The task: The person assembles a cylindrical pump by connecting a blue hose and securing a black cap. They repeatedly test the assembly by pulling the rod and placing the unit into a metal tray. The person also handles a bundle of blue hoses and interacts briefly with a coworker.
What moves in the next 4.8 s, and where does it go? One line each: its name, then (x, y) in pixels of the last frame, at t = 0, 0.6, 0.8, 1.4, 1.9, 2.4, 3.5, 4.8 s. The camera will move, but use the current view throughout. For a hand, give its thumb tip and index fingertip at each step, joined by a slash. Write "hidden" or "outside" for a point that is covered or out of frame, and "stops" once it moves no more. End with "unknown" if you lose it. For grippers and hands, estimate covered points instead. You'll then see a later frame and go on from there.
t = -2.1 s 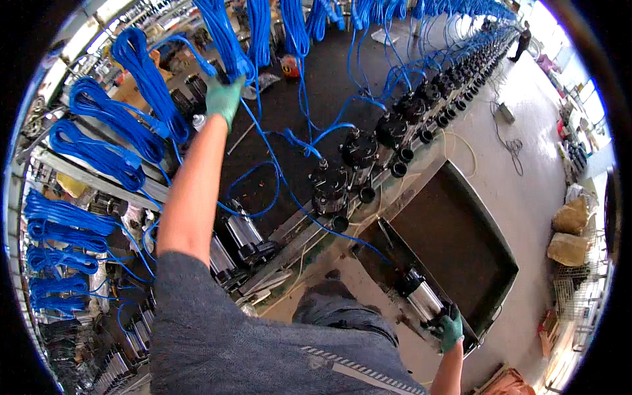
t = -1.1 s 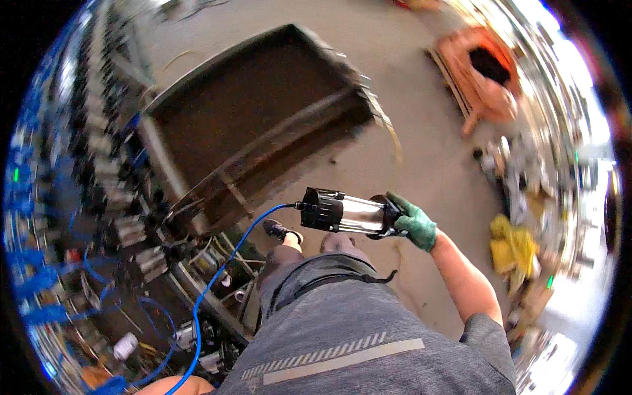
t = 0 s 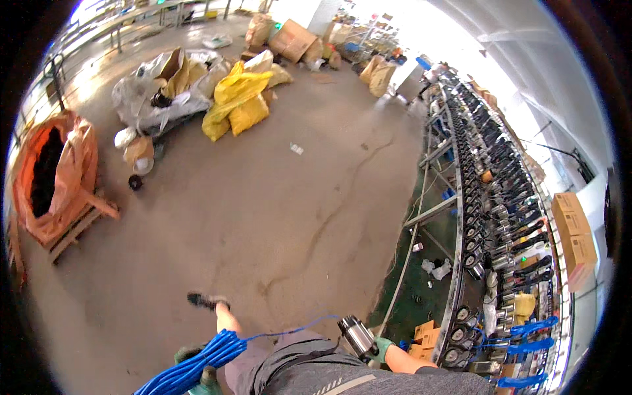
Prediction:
black and steel cylindrical pump: (358, 338) (218, 262) (163, 241) (57, 278) hidden hidden hidden hidden
coiled blue cable bundle: (193, 368) (48, 324) hidden hidden hidden hidden hidden hidden
left hand: (209, 369)/(193, 349) (60, 313)/(62, 309) (49, 341)/(52, 342) unknown
right hand: (372, 342)/(369, 343) (230, 257)/(229, 260) (164, 237)/(165, 240) (55, 269)/(57, 268) unknown

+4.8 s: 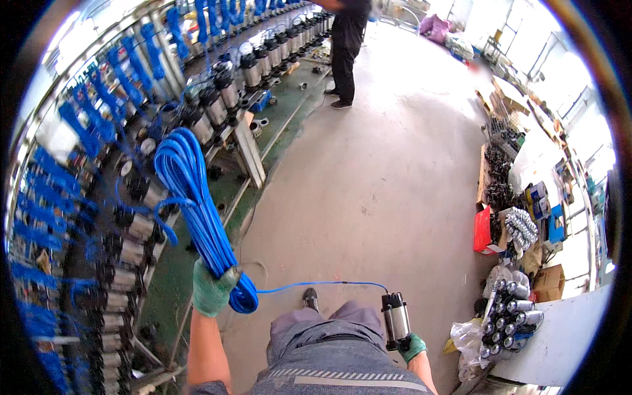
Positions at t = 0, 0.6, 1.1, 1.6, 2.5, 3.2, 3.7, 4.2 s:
black and steel cylindrical pump: (397, 321) (385, 207) (381, 158) (363, 138) (347, 132) (346, 124) (365, 81) (356, 64)
coiled blue cable bundle: (204, 219) (291, 45) (319, 28) (326, 30) (326, 35) (324, 37) (319, 33) (317, 31)
left hand: (236, 268)/(228, 253) (293, 58)/(289, 54) (316, 30)/(316, 35) (323, 30)/(321, 36) (316, 35)/(319, 38) (316, 38)/(318, 40) (313, 35)/(315, 39) (314, 33)/(315, 38)
right hand: (407, 334)/(404, 334) (396, 214)/(396, 215) (379, 163)/(383, 170) (363, 139)/(362, 146) (349, 130)/(349, 140) (342, 123)/(343, 130) (357, 84)/(365, 80) (351, 65)/(353, 61)

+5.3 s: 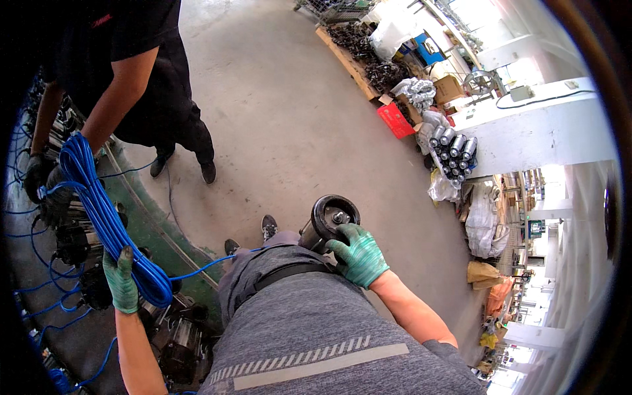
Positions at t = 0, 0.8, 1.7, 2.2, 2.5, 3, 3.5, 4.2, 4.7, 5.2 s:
black and steel cylindrical pump: (327, 225) (327, 223) (330, 227) (329, 226) (327, 227) (325, 226) (324, 226) (329, 233) (356, 250) (386, 269)
coiled blue cable bundle: (109, 223) (109, 223) (109, 223) (108, 222) (108, 224) (108, 223) (108, 223) (108, 225) (123, 227) (159, 224)
left hand: (126, 247)/(124, 234) (127, 247)/(125, 237) (127, 248)/(126, 237) (125, 247)/(125, 239) (125, 247)/(125, 238) (126, 248)/(125, 236) (126, 247)/(125, 235) (127, 250)/(125, 240) (164, 275)/(146, 244) (188, 252)/(175, 238)
right hand: (336, 257)/(329, 244) (337, 255)/(331, 236) (346, 251)/(344, 211) (337, 255)/(329, 224) (334, 257)/(324, 228) (331, 256)/(321, 231) (331, 257)/(320, 230) (334, 264)/(326, 238) (384, 263)/(377, 238) (402, 277)/(405, 263)

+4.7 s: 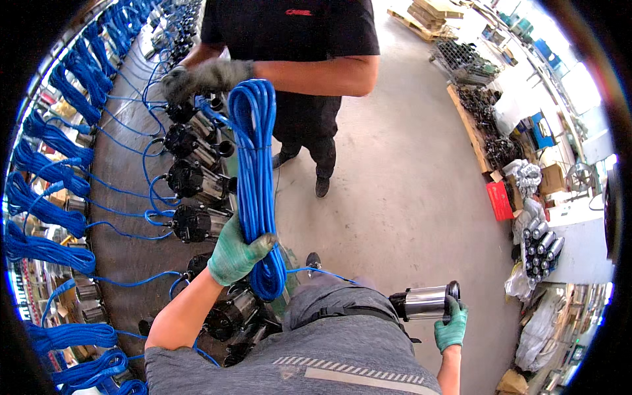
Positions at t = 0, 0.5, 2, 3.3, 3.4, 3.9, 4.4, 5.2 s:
black and steel cylindrical pump: (426, 303) (440, 334) (431, 350) (483, 384) (481, 392) outside outside outside
coiled blue cable bundle: (257, 188) (291, 201) (559, 244) (545, 377) (544, 379) outside outside hidden
left hand: (275, 240)/(266, 211) (304, 233)/(293, 219) (560, 235)/(560, 249) (547, 376)/(542, 379) (546, 377)/(542, 380) outside outside unknown
right hand: (443, 324)/(448, 299) (450, 347)/(458, 335) (426, 362)/(423, 362) (481, 388)/(482, 385) (483, 392)/(483, 389) outside outside outside

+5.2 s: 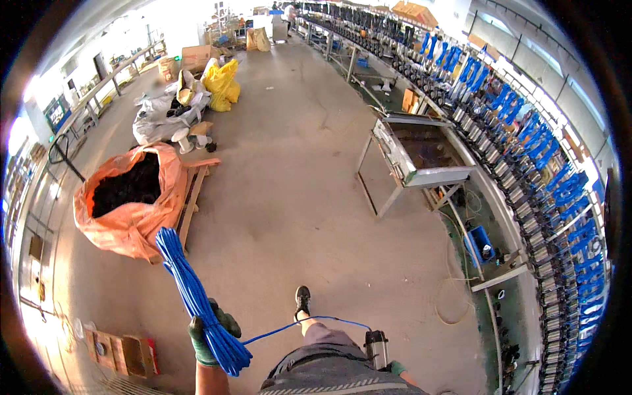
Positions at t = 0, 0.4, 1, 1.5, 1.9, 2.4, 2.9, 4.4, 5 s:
black and steel cylindrical pump: (377, 353) (354, 256) (336, 184) (338, 125) (355, 102) (395, 107) (427, 122) (425, 118) (422, 116)
coiled blue cable bundle: (199, 303) (187, 182) (251, 74) (269, 49) (304, 42) (347, 46) (405, 54) (456, 118) (456, 118)
left hand: (193, 319)/(214, 303) (186, 180)/(201, 178) (248, 70)/(257, 73) (270, 44)/(278, 47) (303, 41)/(309, 45) (345, 46)/(346, 50) (402, 51)/(407, 57) (430, 113)/(439, 119) (424, 120)/(418, 121)
right hand: (379, 369)/(382, 368) (351, 277)/(356, 276) (343, 188)/(338, 191) (343, 129)/(340, 129) (355, 104)/(352, 105) (391, 107)/(389, 107) (425, 121)/(424, 122) (415, 119)/(412, 124) (415, 113)/(414, 118)

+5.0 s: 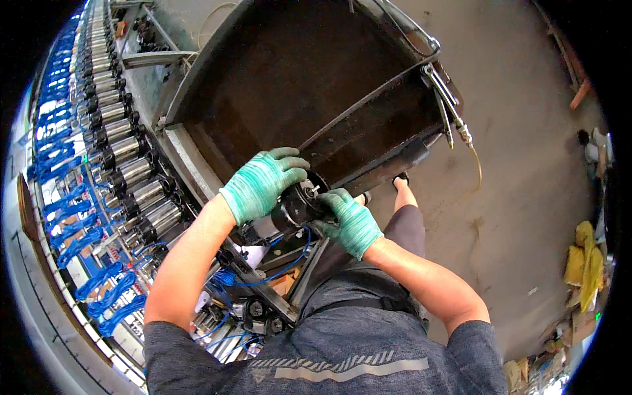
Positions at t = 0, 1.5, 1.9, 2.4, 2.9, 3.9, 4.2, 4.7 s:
black and steel cylindrical pump: (291, 207) (296, 205) (298, 208) (298, 206) (297, 202) (287, 213) (286, 215) (287, 222)
metal air blow gun with hose: (441, 91) (441, 91) (441, 91) (441, 91) (441, 91) (434, 99) (341, 182) (359, 179)
left hand: (284, 189)/(304, 174) (296, 198)/(313, 184) (298, 202)/(318, 192) (301, 199)/(316, 195) (285, 207)/(286, 177) (263, 239)/(253, 236) (262, 241)/(250, 240) (260, 244)/(246, 238)
right hand: (320, 226)/(321, 197) (324, 221)/(316, 197) (320, 226)/(313, 200) (325, 220)/(312, 198) (339, 219)/(327, 195) (415, 106)/(419, 98) (343, 177)/(337, 180) (361, 172)/(354, 168)

